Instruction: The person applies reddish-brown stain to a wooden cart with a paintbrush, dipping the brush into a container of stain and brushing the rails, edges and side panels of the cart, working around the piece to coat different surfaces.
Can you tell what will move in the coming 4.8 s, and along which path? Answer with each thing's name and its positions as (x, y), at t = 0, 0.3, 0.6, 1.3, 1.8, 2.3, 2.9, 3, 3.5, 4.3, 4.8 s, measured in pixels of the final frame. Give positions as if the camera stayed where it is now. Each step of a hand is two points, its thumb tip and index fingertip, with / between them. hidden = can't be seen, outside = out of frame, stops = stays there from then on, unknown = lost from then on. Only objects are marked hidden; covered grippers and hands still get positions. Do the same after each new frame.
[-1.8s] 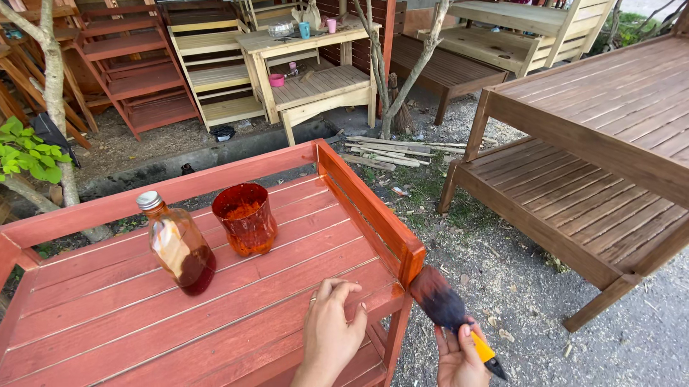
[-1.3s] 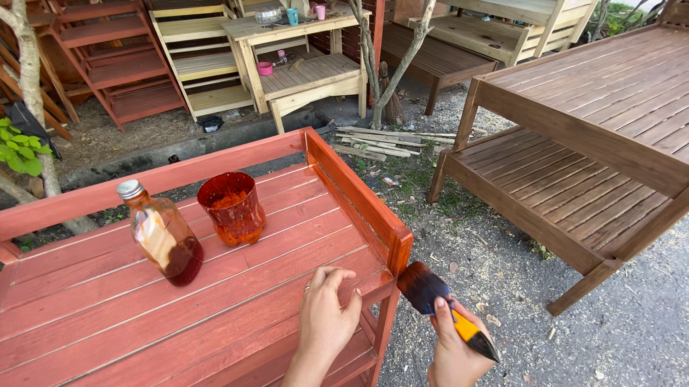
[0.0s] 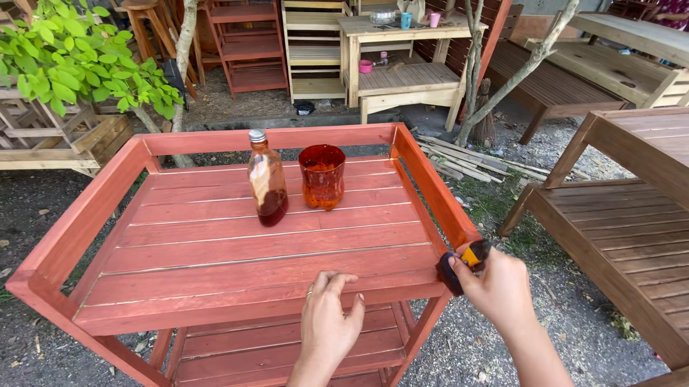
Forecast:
paintbrush with yellow and black handle: (463, 264) (437, 248) (400, 247) (185, 277) (42, 280) (109, 274) (170, 275) (196, 273) (333, 270) (450, 275) (444, 335)
left hand: (357, 296)/(353, 276) (327, 288)/(325, 272) (264, 277)/(262, 261) (98, 326)/(103, 309) outside outside (30, 329)/(32, 310) (46, 323)/(47, 304) (176, 306)/(177, 288) (272, 309)/(274, 291) (297, 323)/(301, 302)
right hand: (452, 259)/(461, 252) (428, 250)/(444, 245) (392, 255)/(403, 249) (173, 280)/(187, 275) (26, 276)/(47, 273) (109, 260)/(115, 262) (167, 262)/(173, 264) (192, 261)/(201, 263) (330, 258)/(337, 263) (443, 269)/(457, 270) (435, 331)/(456, 321)

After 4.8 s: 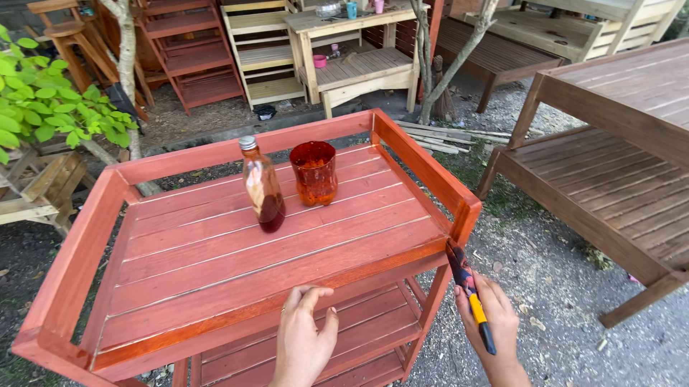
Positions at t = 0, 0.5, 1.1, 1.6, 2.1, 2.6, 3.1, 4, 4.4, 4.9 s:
paintbrush with yellow and black handle: (468, 290) (452, 299) (473, 302) (479, 301) (364, 340) (474, 287) (445, 301) outside (208, 372) (282, 321)
left hand: (330, 311)/(329, 290) (326, 317)/(323, 296) (337, 319)/(334, 297) (342, 320)/(340, 298) (321, 321)/(317, 301) (334, 322)/(326, 303) (299, 346)/(294, 325) outside outside outside/(135, 376)
right hand: (460, 289)/(476, 275) (441, 296)/(459, 282) (460, 300)/(473, 287) (468, 298)/(480, 289) (358, 344)/(370, 317) (470, 287)/(475, 279) (434, 298)/(446, 285) (219, 385)/(233, 353) (203, 382)/(197, 353) (278, 332)/(276, 308)

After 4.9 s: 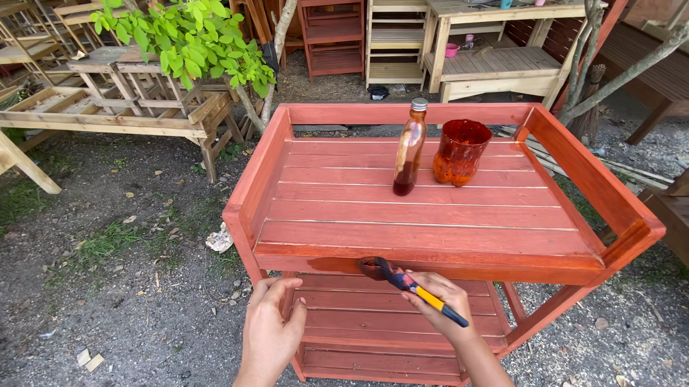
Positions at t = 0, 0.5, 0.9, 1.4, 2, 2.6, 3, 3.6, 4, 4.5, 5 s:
paintbrush with yellow and black handle: (410, 286) (533, 301) (611, 346) (448, 307) (312, 303) (254, 297) (219, 311) (316, 287) (404, 307) (279, 282) (329, 274)
left hand: (299, 301)/(297, 280) (359, 297)/(357, 279) (388, 303)/(387, 284) (302, 309)/(302, 290) (235, 313)/(236, 294) (196, 315)/(196, 295) (173, 322)/(175, 302) (218, 307)/(220, 290) (245, 303)/(246, 287) (219, 302)/(221, 286) (194, 299)/(196, 282)
right hand: (404, 295)/(408, 272) (526, 307)/(539, 290) (598, 344)/(621, 341) (436, 300)/(460, 297) (305, 297)/(327, 286) (244, 296)/(263, 278) (217, 321)/(220, 296) (317, 293)/(317, 276) (404, 317)/(410, 295) (281, 289)/(279, 270) (327, 281)/(330, 259)

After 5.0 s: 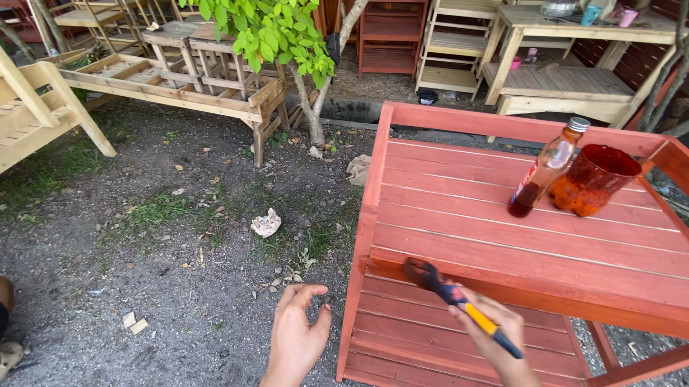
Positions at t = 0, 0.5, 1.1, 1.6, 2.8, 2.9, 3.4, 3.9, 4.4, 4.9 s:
paintbrush with yellow and black handle: (458, 300) (428, 303) (397, 309) (409, 278) (410, 262) (414, 265) (413, 217) (453, 208) (450, 208) (443, 233)
left hand: (324, 305)/(324, 287) (322, 305)/(322, 286) (319, 309)/(319, 291) (314, 305)/(315, 288) (304, 303)/(304, 284) (309, 301)/(310, 284) (322, 296)/(322, 279) (337, 279)/(336, 263) (351, 263)/(348, 247) (349, 261)/(344, 244)
right hand: (454, 306)/(461, 284) (423, 310)/(432, 287) (394, 319)/(403, 294) (403, 285)/(410, 262) (406, 273)/(409, 255) (408, 273)/(413, 253) (409, 220)/(416, 213) (445, 198)/(445, 199) (445, 201)/(444, 205) (441, 225)/(439, 229)

